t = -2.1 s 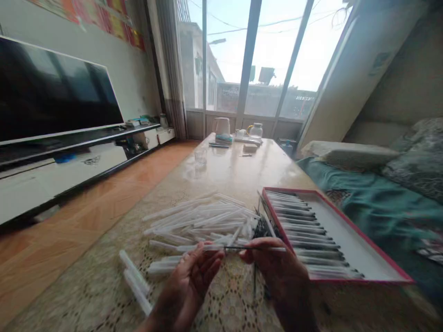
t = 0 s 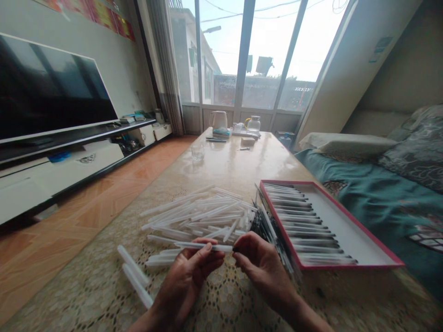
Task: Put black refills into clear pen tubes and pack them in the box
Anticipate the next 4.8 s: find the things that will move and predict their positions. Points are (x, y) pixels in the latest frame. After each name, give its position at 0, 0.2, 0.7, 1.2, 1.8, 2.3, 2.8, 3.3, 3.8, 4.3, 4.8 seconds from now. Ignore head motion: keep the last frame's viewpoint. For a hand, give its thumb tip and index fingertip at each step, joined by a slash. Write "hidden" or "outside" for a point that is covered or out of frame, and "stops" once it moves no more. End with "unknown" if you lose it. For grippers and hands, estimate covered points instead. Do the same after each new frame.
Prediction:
clear pen tube: (204, 246) (204, 247) (206, 249) (207, 249) (206, 247) (209, 249) (207, 248) (209, 249) (216, 250) (246, 229) (245, 229)
left hand: (212, 246)/(214, 243) (212, 246)/(215, 242) (214, 248)/(217, 244) (216, 249)/(218, 246) (215, 247)/(216, 243) (216, 248)/(217, 246) (215, 248)/(217, 246) (215, 248)/(217, 245) (218, 249)/(218, 246) (210, 250)/(221, 247) (210, 251)/(219, 251)
right hand: (234, 254)/(236, 255) (234, 252)/(236, 254) (236, 252)/(239, 262) (239, 248)/(239, 268) (237, 252)/(235, 254) (238, 252)/(240, 268) (238, 254)/(237, 261) (238, 252)/(239, 265) (239, 255)/(235, 255) (254, 237)/(250, 239) (252, 237)/(249, 240)

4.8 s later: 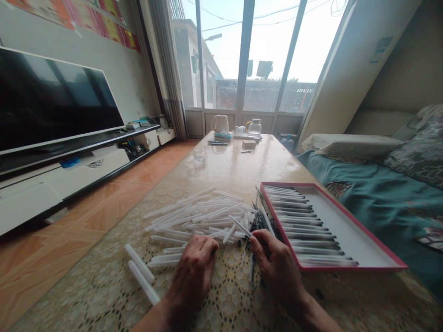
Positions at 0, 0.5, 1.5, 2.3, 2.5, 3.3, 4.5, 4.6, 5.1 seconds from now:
clear pen tube: (246, 231) (255, 227) (239, 246) (236, 259) (237, 262) (290, 203) stops
small clear pen tip: hidden hidden (211, 242) (218, 255) hidden hidden hidden hidden hidden
left hand: (212, 253)/(221, 253) (233, 272)/(247, 268) (211, 240)/(211, 247) (222, 252)/(220, 258) (222, 255)/(223, 262) (214, 241)/(214, 236) (206, 235)/(205, 234) (207, 235)/(206, 235) (229, 254)/(233, 243)
right hand: (253, 239)/(250, 242) (259, 233)/(257, 236) (253, 256)/(247, 254) (243, 263)/(245, 271) (243, 266)/(246, 276) (298, 212)/(293, 207) (258, 210)/(257, 211) (259, 210)/(258, 211) (251, 237)/(249, 234)

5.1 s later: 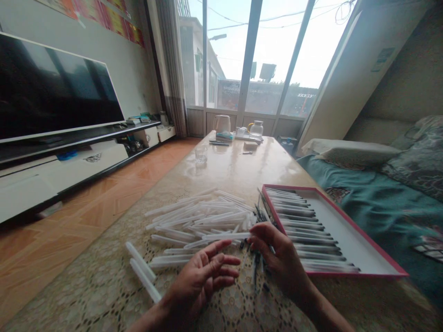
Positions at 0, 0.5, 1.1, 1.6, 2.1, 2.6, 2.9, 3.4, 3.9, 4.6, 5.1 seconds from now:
clear pen tube: (227, 237) (211, 246) (208, 246) (208, 245) (205, 242) (206, 244) (210, 245) stops
black pen refill: hidden hidden hidden hidden (278, 240) (260, 247) (233, 249) hidden hidden hidden hidden
left hand: (229, 256)/(232, 244) (214, 247)/(217, 244) (213, 245)/(215, 242) (211, 246)/(215, 242) (206, 243)/(209, 241) (207, 244)/(211, 240) (210, 245)/(213, 241) (212, 247)/(212, 243) (214, 247)/(212, 244) stops
right hand: (252, 239)/(250, 236) (263, 256)/(254, 262) (258, 254)/(253, 263) (258, 256)/(253, 263) (283, 241)/(281, 237) (264, 252)/(262, 247) (244, 255)/(240, 250) (246, 250)/(244, 249) (244, 251)/(245, 250) (237, 257)/(240, 258) (237, 257)/(240, 256)

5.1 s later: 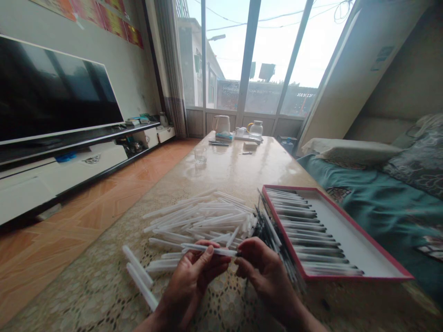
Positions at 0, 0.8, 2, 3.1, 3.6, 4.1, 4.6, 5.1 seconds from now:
clear pen tube: (210, 250) (211, 250) (210, 248) (213, 252) (215, 255) (218, 257) (247, 234) (255, 230)
small black pen plug: (239, 254) (240, 256) (239, 254) (242, 259) (244, 263) hidden hidden hidden
left hand: (214, 248)/(215, 247) (217, 249)/(217, 248) (217, 248)/(218, 246) (221, 251)/(222, 251) (225, 257)/(225, 253) (230, 263)/(227, 259) (203, 249)/(209, 250) (203, 252)/(210, 248)
right hand: (237, 260)/(240, 258) (243, 254)/(242, 270) (241, 256)/(239, 259) (242, 250)/(245, 275) (248, 255)/(241, 260) (237, 267)/(231, 265) (257, 246)/(251, 243) (261, 241)/(257, 239)

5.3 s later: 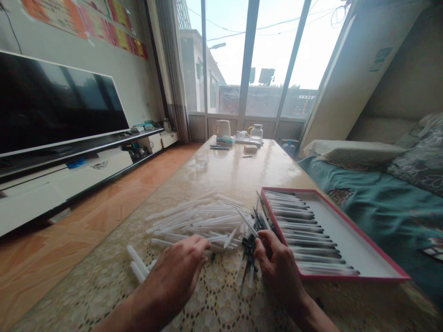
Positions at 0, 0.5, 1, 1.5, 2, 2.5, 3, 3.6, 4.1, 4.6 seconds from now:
clear pen tube: (252, 230) (252, 230) (252, 231) (244, 241) (240, 253) (236, 258) (236, 265) (276, 215) (292, 214) hidden
small clear pen tip: hidden hidden hidden (216, 244) (214, 249) (218, 254) hidden hidden hidden hidden
left hand: (204, 252)/(213, 252) (202, 213)/(207, 213) unknown
right hand: (258, 240)/(254, 239) (257, 240)/(254, 239) (257, 240)/(254, 240) (256, 251)/(257, 259) (250, 260)/(255, 268) (242, 263)/(244, 268) (241, 266)/(246, 280) (283, 224)/(278, 222) (302, 215)/(297, 216) (264, 218)/(258, 217)

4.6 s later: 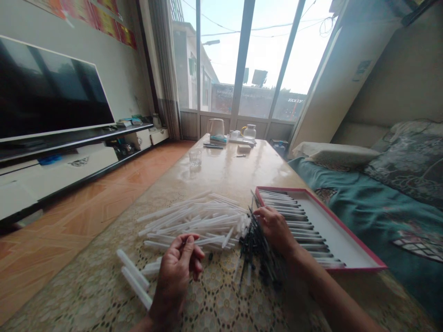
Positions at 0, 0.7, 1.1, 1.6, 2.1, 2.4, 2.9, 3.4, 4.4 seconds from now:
black pen refill: hidden hidden hidden hidden hidden (265, 238) (262, 243) (245, 252) hidden
left hand: (199, 238)/(198, 238) (218, 250)/(221, 240) (211, 245)/(219, 244) (208, 244)/(214, 246) (209, 245)/(215, 247) (207, 248)/(209, 248) (202, 248)/(203, 246) (207, 248)/(211, 246) (210, 253)/(208, 249)
right hand: (259, 217)/(254, 216) (242, 242)/(241, 246) (249, 231)/(243, 225) (258, 243)/(254, 246) (260, 250)/(252, 257) (258, 238)/(256, 244) (254, 246)/(253, 245) (244, 254)/(240, 253) (249, 251)/(246, 251)

